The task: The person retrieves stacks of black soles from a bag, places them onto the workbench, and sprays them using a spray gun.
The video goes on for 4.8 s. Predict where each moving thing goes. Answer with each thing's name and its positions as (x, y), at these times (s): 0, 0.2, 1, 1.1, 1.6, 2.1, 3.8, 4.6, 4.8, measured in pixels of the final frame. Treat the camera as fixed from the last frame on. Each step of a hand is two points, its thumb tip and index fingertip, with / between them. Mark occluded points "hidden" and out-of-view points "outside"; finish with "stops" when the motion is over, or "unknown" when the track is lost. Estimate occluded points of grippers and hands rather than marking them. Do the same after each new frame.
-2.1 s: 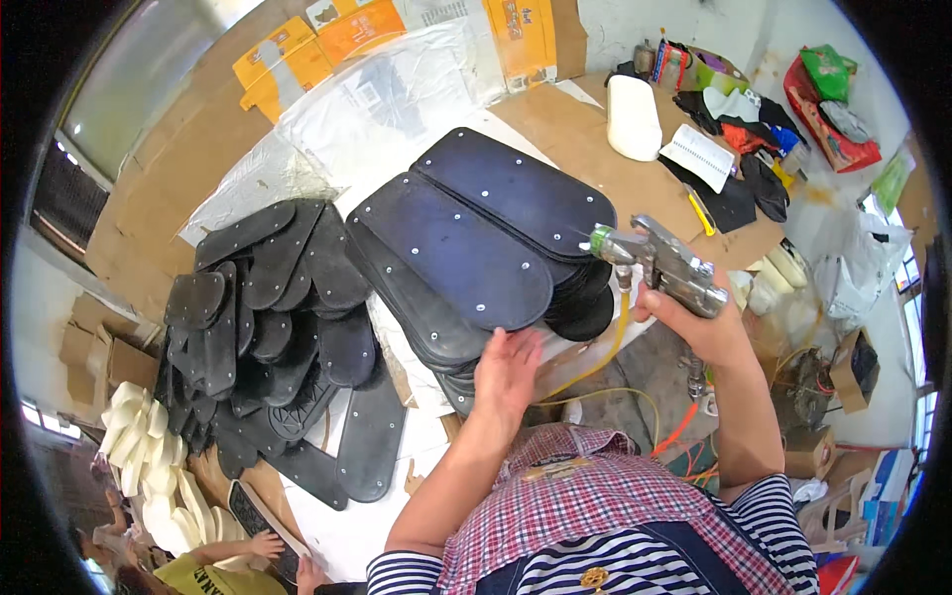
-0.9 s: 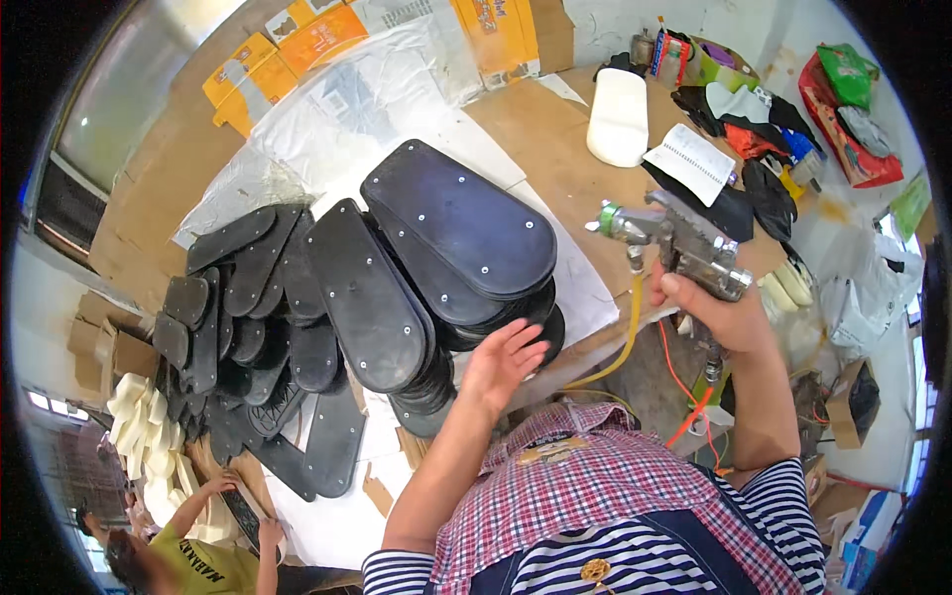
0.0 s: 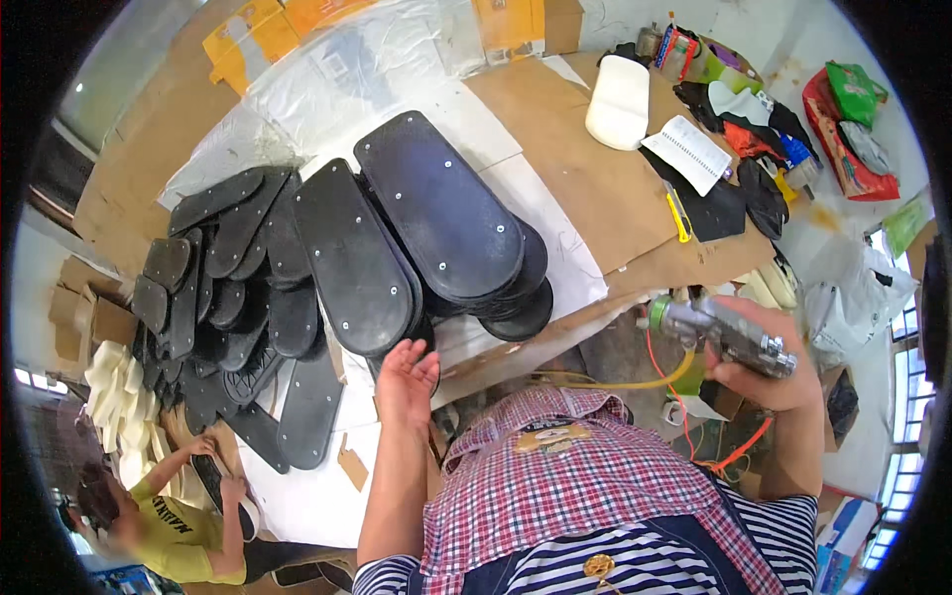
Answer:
metal spray gun: (721, 332) (734, 352) (546, 234) (540, 240) (558, 239) (591, 259) (745, 355) (595, 363) (542, 326)
black studded sole: (439, 204) (439, 204) (442, 204) (439, 205) (433, 204) (149, 276) hidden hidden hidden
black studded sole: hidden hidden hidden hidden hidden (410, 212) (430, 214) (167, 263) (148, 298)
left hand: (407, 351)/(411, 342) (414, 343)/(420, 336) (434, 289)/(420, 281) (438, 290)/(420, 282) (415, 257)/(420, 248) (159, 333)/(185, 291) (437, 296)/(442, 292) (166, 342)/(196, 314) (216, 357)/(240, 339)
right hand: (719, 379)/(709, 307) (734, 398)/(725, 324) (543, 254)/(547, 213) (537, 261)/(538, 219) (552, 264)/(556, 222) (580, 297)/(578, 237) (730, 400)/(740, 324) (583, 410)/(576, 331) (529, 383)/(524, 297)

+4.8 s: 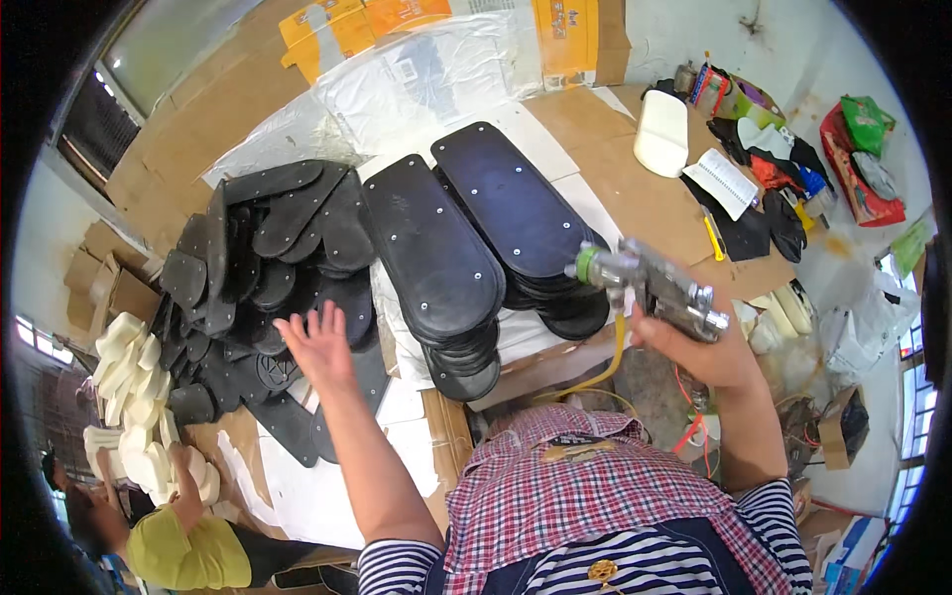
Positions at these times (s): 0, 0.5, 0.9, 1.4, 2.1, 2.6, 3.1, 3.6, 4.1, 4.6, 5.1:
metal spray gun: (654, 286) (667, 279) (702, 392) (726, 327) (699, 312) (643, 328) (638, 296) (710, 394) (722, 385) (713, 313) (674, 318)
black studded sole: (431, 248) (431, 248) (431, 248) (431, 248) (425, 247) (251, 211) (210, 245) stops
left hand: (275, 324)/(295, 314) (316, 346)/(331, 336) (320, 351)/(334, 343) (362, 339)/(370, 333) (425, 318)/(419, 319) (220, 290)/(238, 264) (309, 341)/(328, 332) (327, 349)/(340, 341) (409, 343)/(417, 340) (445, 335)/(450, 336) (448, 336)/(456, 337)
right hand: (645, 332)/(638, 265) (649, 330)/(648, 272) (698, 436)/(686, 366) (712, 379)/(709, 307) (685, 356)/(680, 292) (630, 373)/(626, 307) (628, 338)/(624, 273) (702, 441)/(696, 367) (717, 427)/(711, 356) (701, 365)/(698, 295) (660, 363)/(660, 302)

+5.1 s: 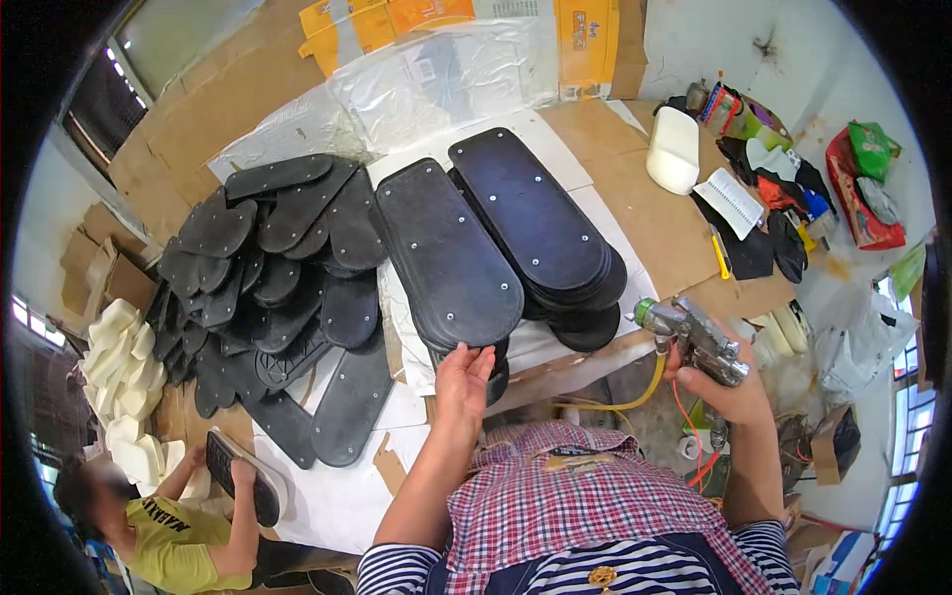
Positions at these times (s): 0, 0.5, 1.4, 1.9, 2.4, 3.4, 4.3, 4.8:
metal spray gun: (695, 336) (676, 330) (649, 309) (697, 318) (716, 398) (764, 306) (799, 353) (728, 347)
black studded sole: (449, 253) (447, 254) (230, 218) (207, 223) stops
black studded sole: hidden hidden (440, 260) (440, 260) (440, 260) (285, 231) (347, 241) (347, 241)
left hand: (460, 343)/(468, 344) (460, 343)/(466, 344) (226, 311)/(248, 300) (304, 367)/(317, 357) (354, 356)/(362, 351) (244, 313)/(261, 300) (518, 274)/(516, 279) (490, 244)/(492, 238)
right hand: (680, 379)/(681, 320) (666, 372)/(665, 311) (644, 358)/(641, 291) (678, 375)/(678, 312) (709, 446)/(706, 381) (754, 345)/(757, 290) (792, 381)/(793, 328) (723, 372)/(725, 322)

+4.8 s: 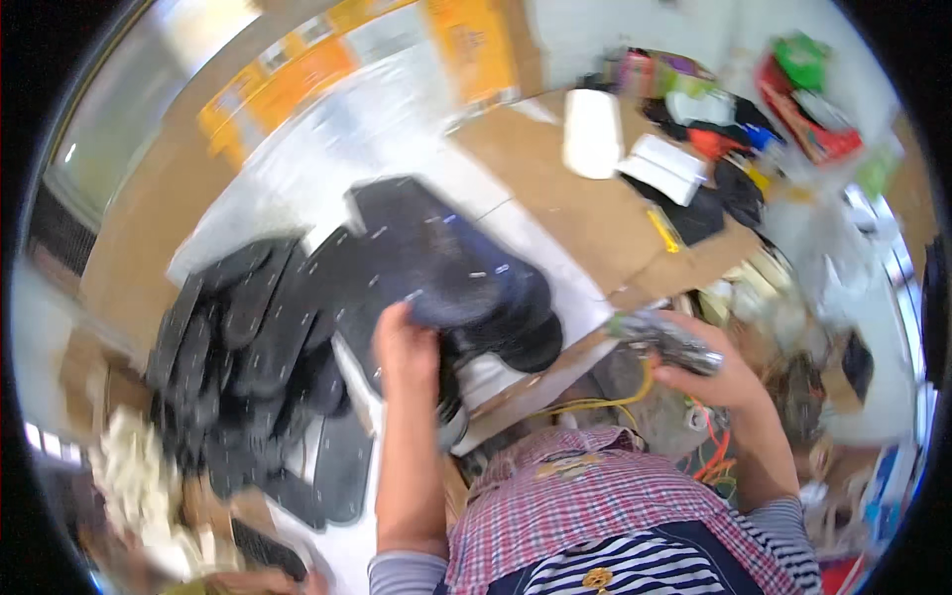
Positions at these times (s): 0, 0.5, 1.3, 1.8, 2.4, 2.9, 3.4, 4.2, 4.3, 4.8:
metal spray gun: (666, 341) (612, 265) (610, 239) (610, 239) (610, 239) (602, 235) (614, 230) (620, 239) (621, 261) (713, 333)
black studded sole: (428, 253) (244, 354) hidden hidden (266, 338) stops
left hand: (397, 309)/(399, 302) (222, 405)/(230, 389) (495, 257)/(503, 287) (652, 355)/(656, 360) (450, 378)/(477, 390) (399, 444)/(417, 443) (430, 433)/(444, 430) (424, 424)/(435, 421) (426, 425)/(437, 422) (428, 412)/(439, 409)
right hand: (657, 378)/(648, 322) (627, 284)/(626, 253) (817, 506)/(829, 491) (806, 546)/(819, 530) (617, 337)/(612, 323) (611, 260)/(613, 227) (620, 254)/(622, 227) (616, 280)/(602, 252) (623, 296)/(606, 256) (720, 371)/(697, 306)

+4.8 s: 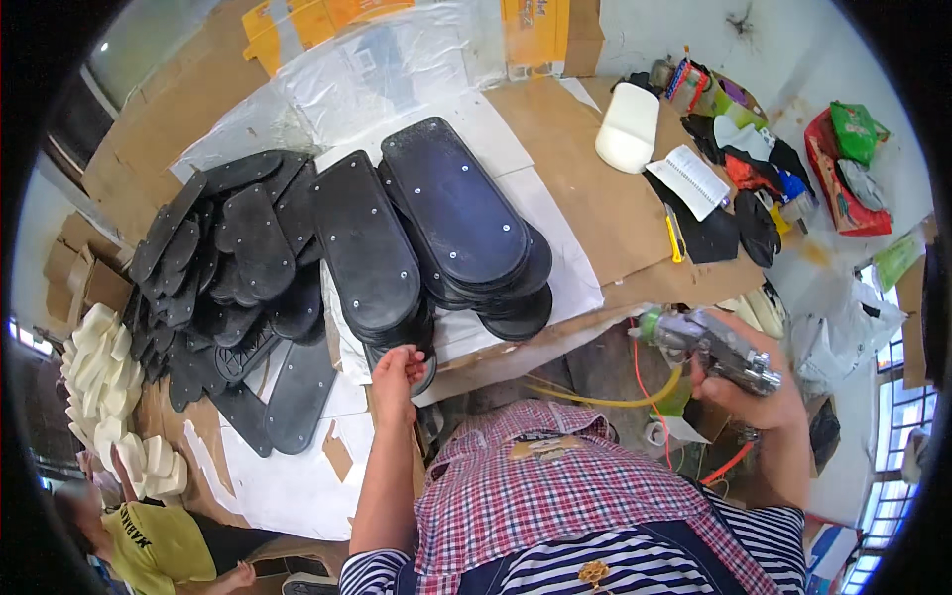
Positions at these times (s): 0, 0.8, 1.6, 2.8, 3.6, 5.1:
metal spray gun: (711, 344) (745, 307) (635, 308) (720, 356) (546, 243) (538, 258)
black studded sole: (454, 201) (456, 203) (283, 191) hidden hidden hidden
black studded sole: hidden hidden (455, 203) (455, 203) (457, 203) (193, 284)
left hand: (400, 350)/(412, 350) (447, 270)/(444, 269) (254, 253)/(262, 233) (443, 300)/(452, 299) (455, 280)/(435, 269) (220, 362)/(236, 355)
right hand: (707, 385)/(701, 313) (739, 350)/(736, 292) (625, 349)/(624, 280) (707, 402)/(716, 324) (544, 262)/(549, 225) (503, 306)/(507, 241)

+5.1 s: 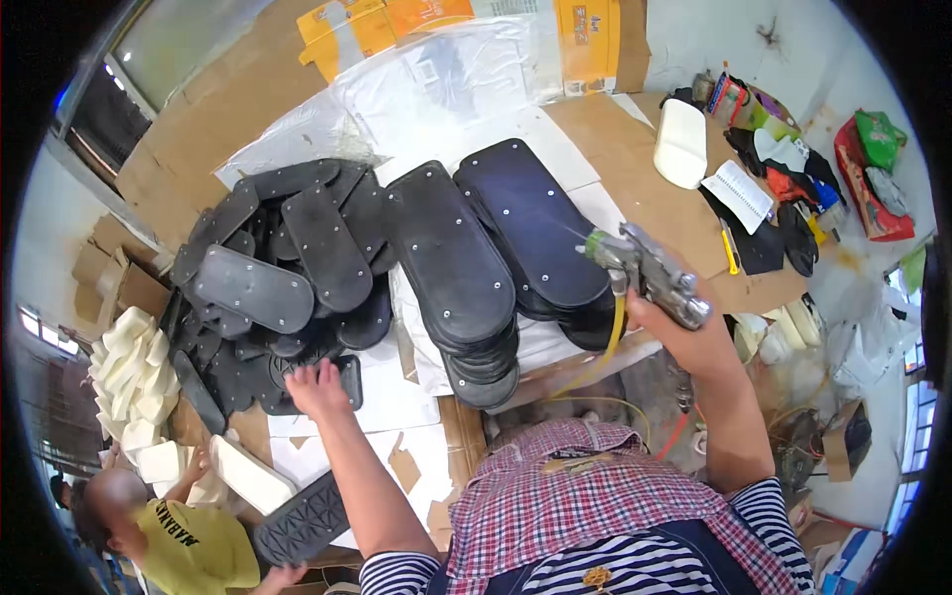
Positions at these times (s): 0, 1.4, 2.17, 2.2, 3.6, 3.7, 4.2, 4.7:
metal spray gun: (649, 271) (754, 297) (792, 378) (792, 382) (638, 255) stops
black studded sole: (449, 253) (443, 249) (425, 241) (430, 238) (330, 249) stops
black studded sole: (531, 222) (531, 222) (531, 222) (531, 222) (524, 219) (526, 219) (531, 220) (231, 177)
left hand: (283, 374)/(298, 367) (428, 327)/(440, 322) (410, 320)/(409, 310) (418, 317)/(417, 307) (519, 288)/(517, 287) (522, 293)/(519, 290) (523, 291)/(516, 276) (198, 243)/(217, 222)
right hand: (630, 315)/(627, 255) (747, 334)/(748, 276) (794, 404)/(795, 348) (794, 411)/(795, 353) (573, 236)/(570, 237) (576, 241)/(572, 242) (627, 250)/(613, 246) (671, 323)/(665, 320)

